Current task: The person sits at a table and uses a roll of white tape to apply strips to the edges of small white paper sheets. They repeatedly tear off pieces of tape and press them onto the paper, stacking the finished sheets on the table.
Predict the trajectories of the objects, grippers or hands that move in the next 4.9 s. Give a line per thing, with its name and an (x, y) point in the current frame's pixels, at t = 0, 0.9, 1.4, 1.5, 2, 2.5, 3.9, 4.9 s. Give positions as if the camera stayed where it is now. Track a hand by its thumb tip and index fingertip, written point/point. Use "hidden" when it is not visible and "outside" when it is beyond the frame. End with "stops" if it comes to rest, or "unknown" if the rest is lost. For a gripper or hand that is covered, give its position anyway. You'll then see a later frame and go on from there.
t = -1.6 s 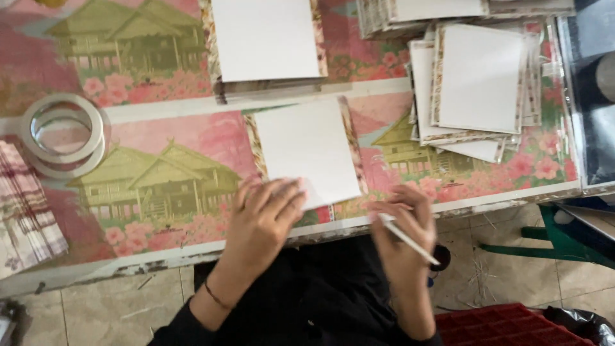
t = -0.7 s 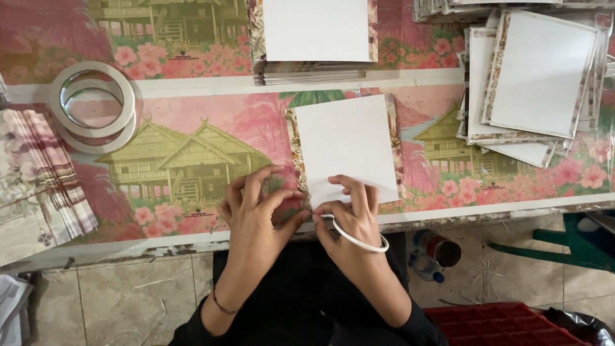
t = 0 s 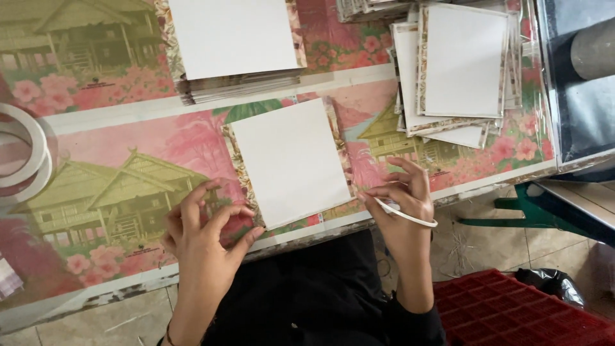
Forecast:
white card with floral borders: (290, 163) (294, 157) (291, 159) (291, 159) (292, 157) (292, 159) (260, 172) (288, 172)
thin, nearly empty tape roll: (406, 212) (319, 252) (327, 250) (327, 241) (327, 232) (405, 212) (309, 269) (305, 274)
left hand: (263, 233)/(250, 221) (275, 212)/(268, 202) (271, 224)/(262, 201) (269, 225)/(261, 204) (274, 225)/(260, 204) (272, 227)/(260, 212) (248, 221)/(236, 217) (257, 227)/(252, 214)
right hand: (360, 193)/(368, 192) (280, 240)/(276, 225) (284, 230)/(284, 224) (281, 223)/(286, 221) (287, 217)/(289, 218) (351, 196)/(359, 191) (260, 265)/(257, 231) (257, 265)/(257, 240)

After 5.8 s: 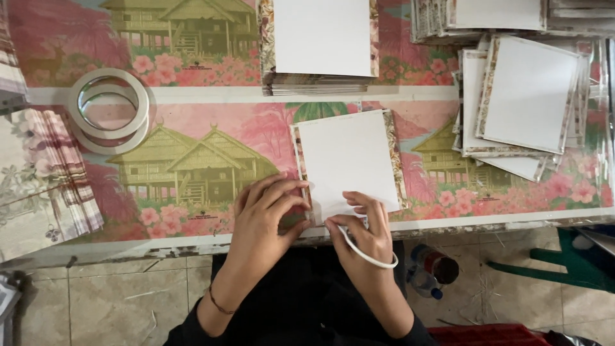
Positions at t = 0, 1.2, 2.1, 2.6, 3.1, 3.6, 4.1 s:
white card with floral borders: (348, 165) (348, 165) (346, 168) (357, 177) (387, 184) (370, 169) (369, 173)
thin, nearly empty tape roll: (369, 247) (369, 238) (453, 231) (399, 266) (367, 248) (376, 262) (391, 266)
left hand: (311, 221)/(306, 209) (317, 227)/(307, 219) (313, 229)/(303, 224) (293, 187)/(271, 148) (330, 207)/(346, 183) (334, 217)/(337, 186) (335, 230)/(335, 191)
right hand: (330, 220)/(332, 221) (329, 218)/(335, 221) (410, 204)/(414, 205) (365, 242)/(370, 244) (336, 222)/(336, 220) (336, 237)/(336, 227) (353, 235)/(353, 228)

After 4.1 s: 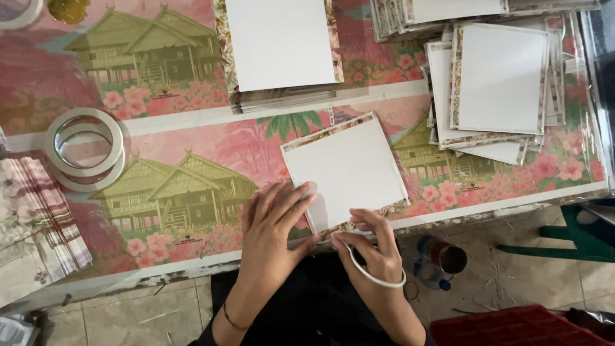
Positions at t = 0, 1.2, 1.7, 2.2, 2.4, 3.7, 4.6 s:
white card with floral borders: (345, 176) (353, 158) (343, 177) (342, 176) (342, 176) (349, 168) (342, 180)
thin, nearly empty tape roll: (376, 266) (425, 249) (394, 245) (395, 230) (398, 233) (404, 235) hidden
left hand: (320, 236)/(314, 198) (325, 228)/(315, 229) (310, 220)/(304, 217) (318, 239)/(306, 226) (318, 240)/(307, 227) (360, 225)/(353, 199) (348, 237)/(347, 210)
right hand: (336, 240)/(335, 233) (372, 243)/(378, 242) (347, 240)/(349, 239) (353, 228)/(355, 227) (357, 227)/(356, 222) (373, 231)/(374, 231) (417, 327)/(432, 324)

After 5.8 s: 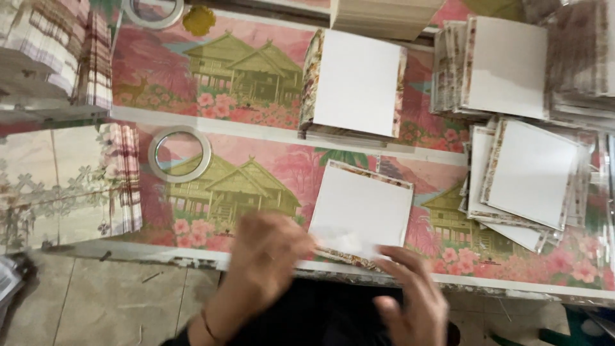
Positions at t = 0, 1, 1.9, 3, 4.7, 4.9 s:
white tape roll: (344, 244) hidden (368, 327) (355, 315) hidden (346, 298)
left hand: (299, 243)/(309, 245) (369, 312)/(372, 305) (369, 323)/(370, 315) (368, 316)/(374, 317) (371, 294)/(361, 313) (355, 296)/(359, 297)
right hand: (387, 301)/(379, 264) (375, 315)/(360, 320) (402, 341)/(375, 340) (373, 330)/(369, 336) (365, 298)/(374, 310) unknown

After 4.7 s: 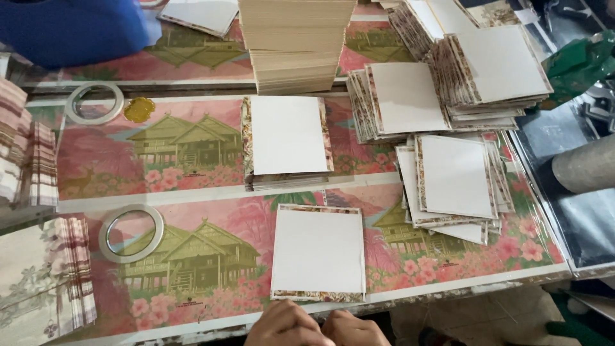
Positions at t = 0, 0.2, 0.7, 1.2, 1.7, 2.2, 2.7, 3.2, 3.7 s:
white tape roll: hidden (308, 340) (330, 305) (331, 301) (327, 299) (325, 295) (333, 291) (395, 344) (432, 337)
left hand: (321, 326)/outside (308, 333)/(316, 334) (311, 344)/(320, 341) (312, 340)/(312, 333) (311, 339)/(312, 321) (311, 314)/(314, 303) (304, 306)/(317, 291) outside/(367, 336) (324, 284)/(323, 273)

